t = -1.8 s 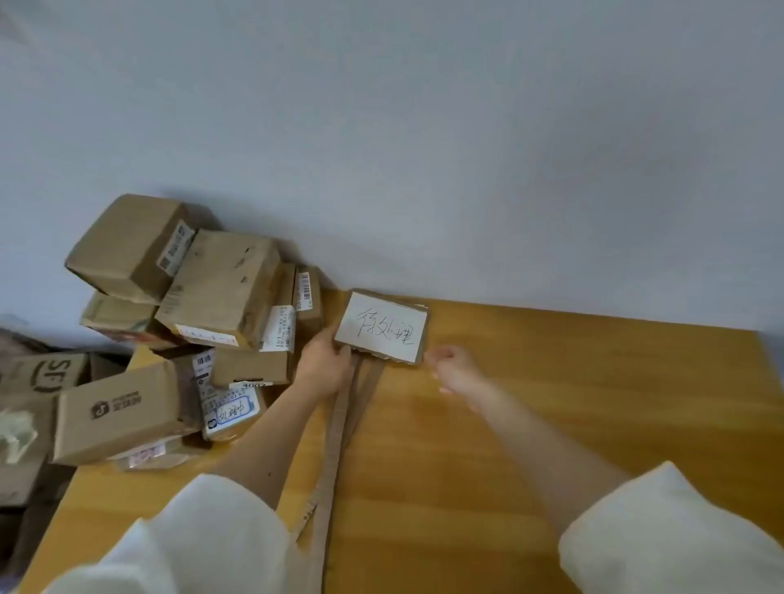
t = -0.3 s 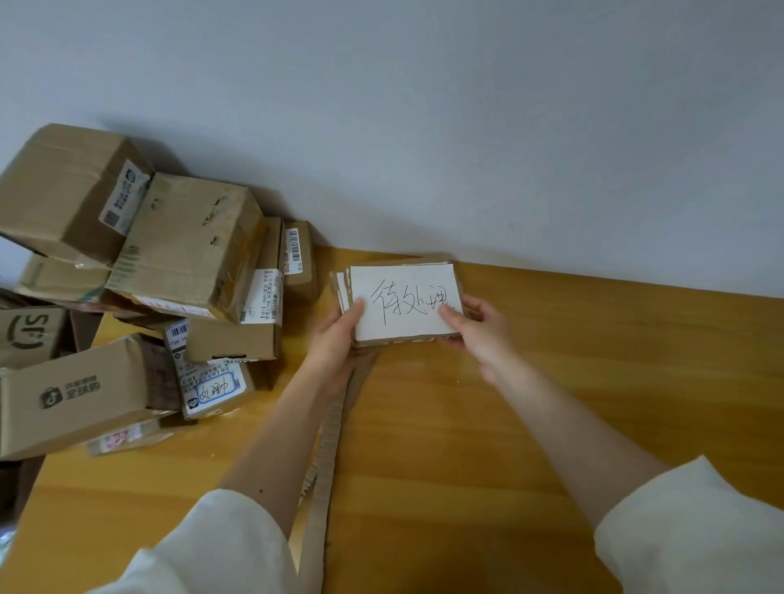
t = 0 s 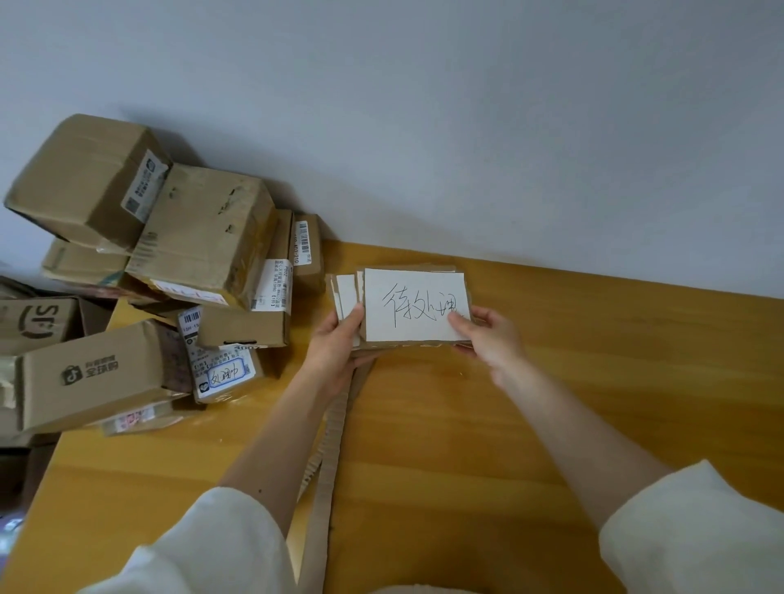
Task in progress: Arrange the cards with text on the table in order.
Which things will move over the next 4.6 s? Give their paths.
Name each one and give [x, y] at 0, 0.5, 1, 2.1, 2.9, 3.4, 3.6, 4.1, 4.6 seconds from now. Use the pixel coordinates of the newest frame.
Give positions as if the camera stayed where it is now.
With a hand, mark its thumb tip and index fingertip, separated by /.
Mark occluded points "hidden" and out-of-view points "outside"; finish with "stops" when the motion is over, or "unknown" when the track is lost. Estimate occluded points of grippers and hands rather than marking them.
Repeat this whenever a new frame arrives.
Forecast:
white card reading 待处理: [416, 305] [437, 299] [394, 280] [391, 274] stops
white card reading 处理中: hidden [385, 343] [397, 382] [403, 370] [488, 398] [551, 386] [572, 356] [528, 302] [509, 299]
white card reading 已完成: hidden hidden hidden hidden [407, 413] [481, 406] [500, 391] [481, 380] [473, 372]
left hand: [362, 308]/[365, 304] [336, 344]/[331, 340] [348, 368]/[345, 363] [348, 371]/[351, 363] [414, 417]/[414, 395] [474, 417]/[456, 391] [470, 400]/[451, 379] [447, 381]/[439, 367] [438, 370]/[433, 360]
right hand: [449, 314]/[461, 310] [472, 311]/[476, 310] [427, 297]/[434, 287] [451, 324]/[453, 333] [535, 435]/[541, 425] [613, 411]/[609, 402] [628, 382]/[627, 380] [569, 318]/[564, 315] [542, 315]/[540, 298]

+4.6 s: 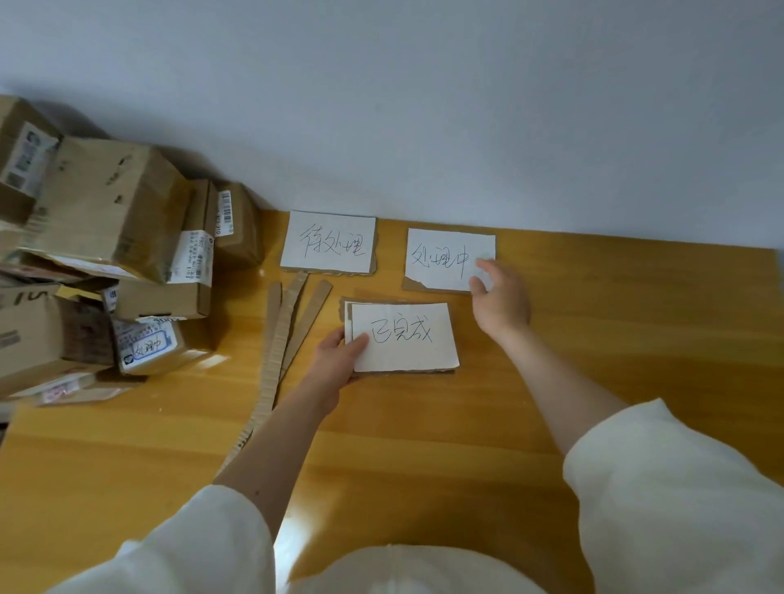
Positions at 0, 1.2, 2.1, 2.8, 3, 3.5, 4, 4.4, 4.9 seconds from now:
white card reading 已完成: [403, 337] [414, 333] [537, 352] [609, 297] [592, 294] [586, 288] [583, 265] stops
white card reading 异常件: hidden hidden [461, 362] [498, 346] [498, 342] [506, 335] [501, 328] [504, 325] [534, 313]
left hand: [364, 336]/[364, 326] [371, 339]/[369, 327] [459, 378]/[453, 361] [449, 358]/[446, 346] [451, 354]/[447, 342] [459, 347]/[455, 336] [456, 339]/[451, 327] [459, 337]/[457, 326] [487, 332]/[482, 320]
right hand: [477, 275]/[480, 258] [460, 303]/[465, 302] [581, 380]/[589, 369] [645, 319]/[649, 318] [629, 315]/[632, 310] [576, 319]/[572, 302] [573, 293]/[571, 279] [572, 285]/[573, 274] [603, 300]/[591, 301]

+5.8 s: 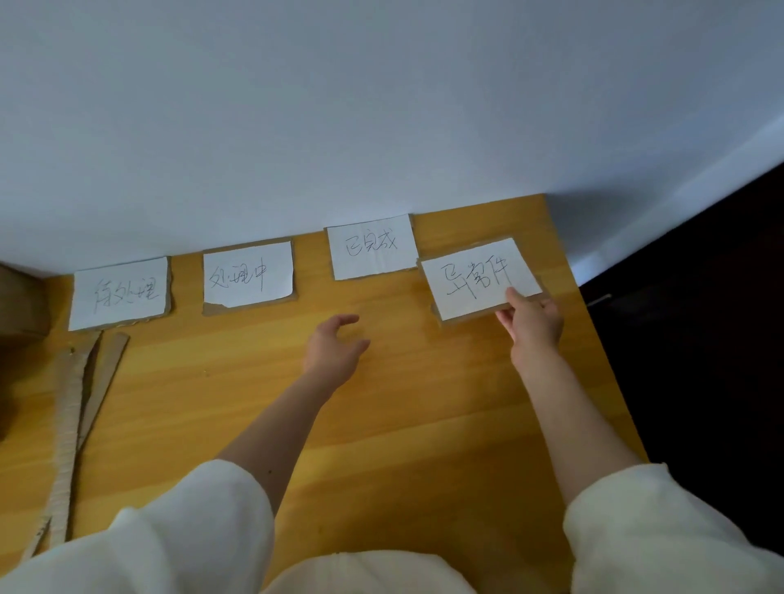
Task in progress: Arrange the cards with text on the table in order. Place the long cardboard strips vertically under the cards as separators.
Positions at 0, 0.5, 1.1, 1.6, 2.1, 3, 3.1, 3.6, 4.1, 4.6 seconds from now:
white card reading 异常件: [481, 279] [495, 279] [499, 241] [497, 231] stops
long cardboard strip with bent tip: [66, 459] [66, 459] [66, 459] [66, 459] [66, 459] [66, 459] [66, 459] [71, 510] [43, 538] [35, 547]
left hand: [365, 335]/[356, 315] [387, 360]/[375, 312] [386, 361]/[369, 303] [384, 358]/[370, 302] [340, 384]/[340, 366] [34, 562]/[5, 539] [37, 559]/[4, 537] [36, 570]/[21, 525] [20, 578]/[14, 534] [19, 582]/[15, 537]
right hand: [506, 292]/[521, 292] [482, 302]/[497, 279] [482, 265]/[497, 245] [476, 253]/[493, 235] [410, 301]/[409, 295] [91, 516]/[105, 510] [73, 519]/[90, 507] [37, 505]/[74, 474] [14, 534]/[38, 509] [11, 529]/[15, 522]

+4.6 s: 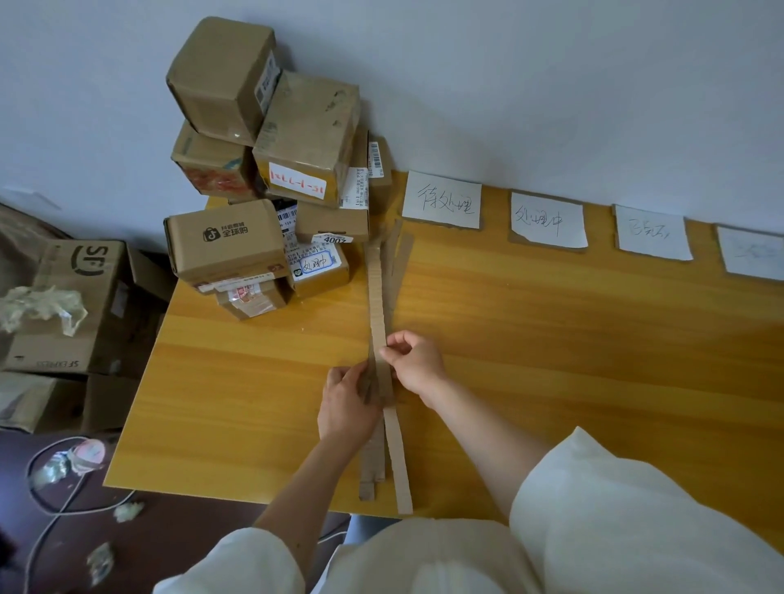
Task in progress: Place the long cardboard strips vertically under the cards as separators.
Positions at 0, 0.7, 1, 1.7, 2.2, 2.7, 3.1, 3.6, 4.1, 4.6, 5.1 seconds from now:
long cardboard strip with bent tip: [383, 370] [481, 362] [486, 371] [485, 365] [486, 359] stops
narrow cardboard strip with print: [397, 279] [397, 279] [397, 279] [397, 279] [397, 279] [382, 343] [380, 343] [378, 350] [386, 354] [506, 355] [646, 387]
left hand: [375, 391]/[361, 358] [411, 404]/[408, 355] [428, 420]/[434, 372] [432, 422]/[435, 375] [383, 401]/[360, 371] [386, 406]/[354, 361] [385, 407]/[355, 361] [388, 405]/[363, 365] [389, 399]/[361, 370] [424, 383]/[397, 350] [544, 418]/[535, 381]
right hand: [382, 348]/[383, 343] [489, 344]/[490, 338] [490, 350]/[490, 346] [486, 371]/[490, 346] [411, 342]/[416, 338] [372, 340]/[389, 354] [371, 343]/[383, 349] [367, 350]/[381, 354] [382, 346]/[389, 345] [498, 327]/[488, 335] [627, 368]/[614, 373]

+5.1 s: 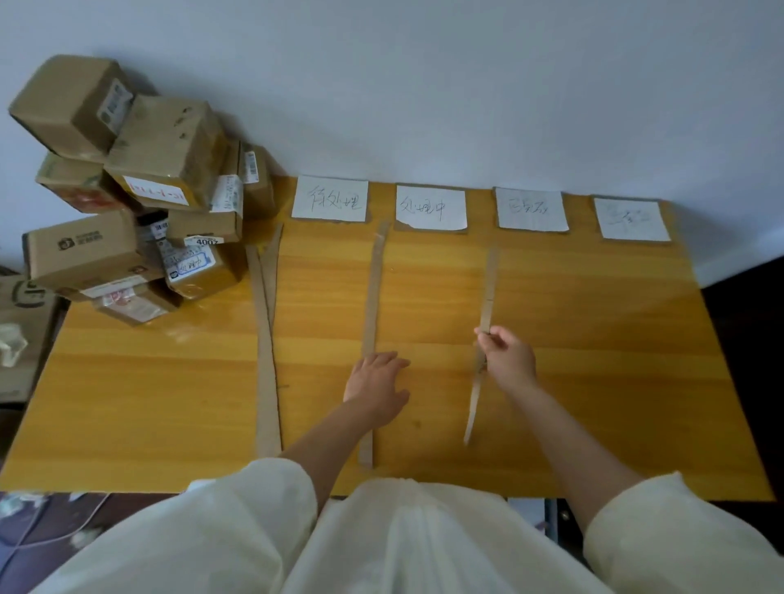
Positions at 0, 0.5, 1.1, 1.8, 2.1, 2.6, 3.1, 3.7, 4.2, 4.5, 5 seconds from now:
long plain cardboard strip: [266, 349] [266, 349] [266, 349] [266, 349] [266, 349] [266, 349] [263, 352] [267, 343] [311, 335] [321, 330] [430, 319]
left hand: [409, 385]/[407, 354] [430, 394]/[423, 367] [431, 398]/[428, 369] [429, 403]/[427, 373] [380, 374]/[388, 359] [247, 392]/[234, 367] [252, 392]/[246, 368] [250, 386]/[245, 355] [254, 385]/[250, 352] [261, 380]/[254, 343] [350, 372]/[351, 337]
right hand: [480, 331]/[475, 337] [486, 348]/[489, 347] [487, 355]/[488, 327] [486, 338]/[493, 316] [448, 322]/[449, 321] [300, 357]/[303, 352] [253, 364]/[276, 355] [261, 343]/[277, 336] [311, 330]/[320, 322] [325, 322]/[323, 318] [435, 322]/[432, 314]

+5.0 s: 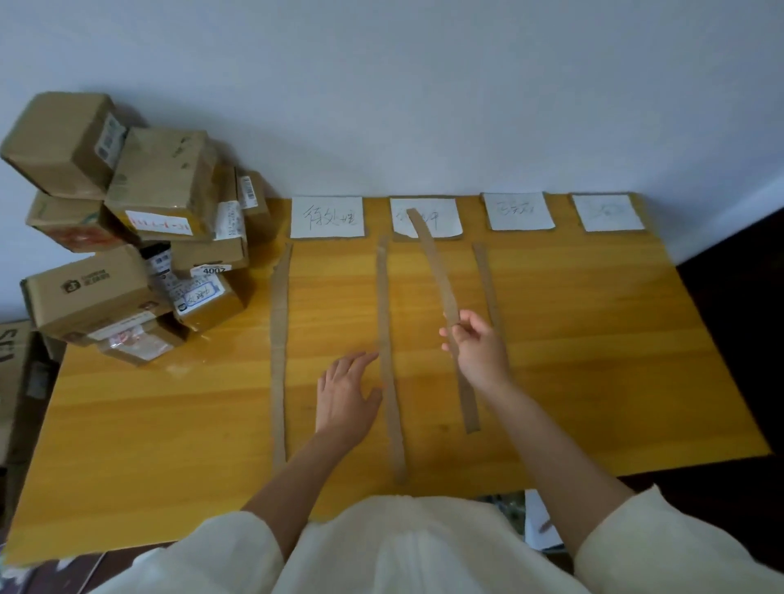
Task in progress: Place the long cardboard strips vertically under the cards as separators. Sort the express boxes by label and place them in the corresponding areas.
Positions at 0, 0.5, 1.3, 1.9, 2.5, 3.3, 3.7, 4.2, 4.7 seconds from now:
long plain cardboard strip: [452, 322] [600, 333] [612, 349] [603, 339] [601, 330] [599, 318] [599, 318] [599, 318] hidden
left hand: [378, 384]/[374, 349] [501, 396]/[485, 360] [511, 402]/[488, 370] [514, 408]/[488, 378] [514, 409]/[488, 377] [515, 410]/[500, 388] [448, 389]/[439, 370] [249, 348]/[223, 329] [82, 344]/[11, 336]
right hand: [457, 325]/[450, 318] [609, 337]/[597, 326] [621, 352]/[615, 343] [611, 362]/[606, 338] [605, 352]/[604, 329] [579, 355]/[574, 346] [505, 340]/[501, 347] [324, 321]/[325, 326] [162, 281]/[174, 283]

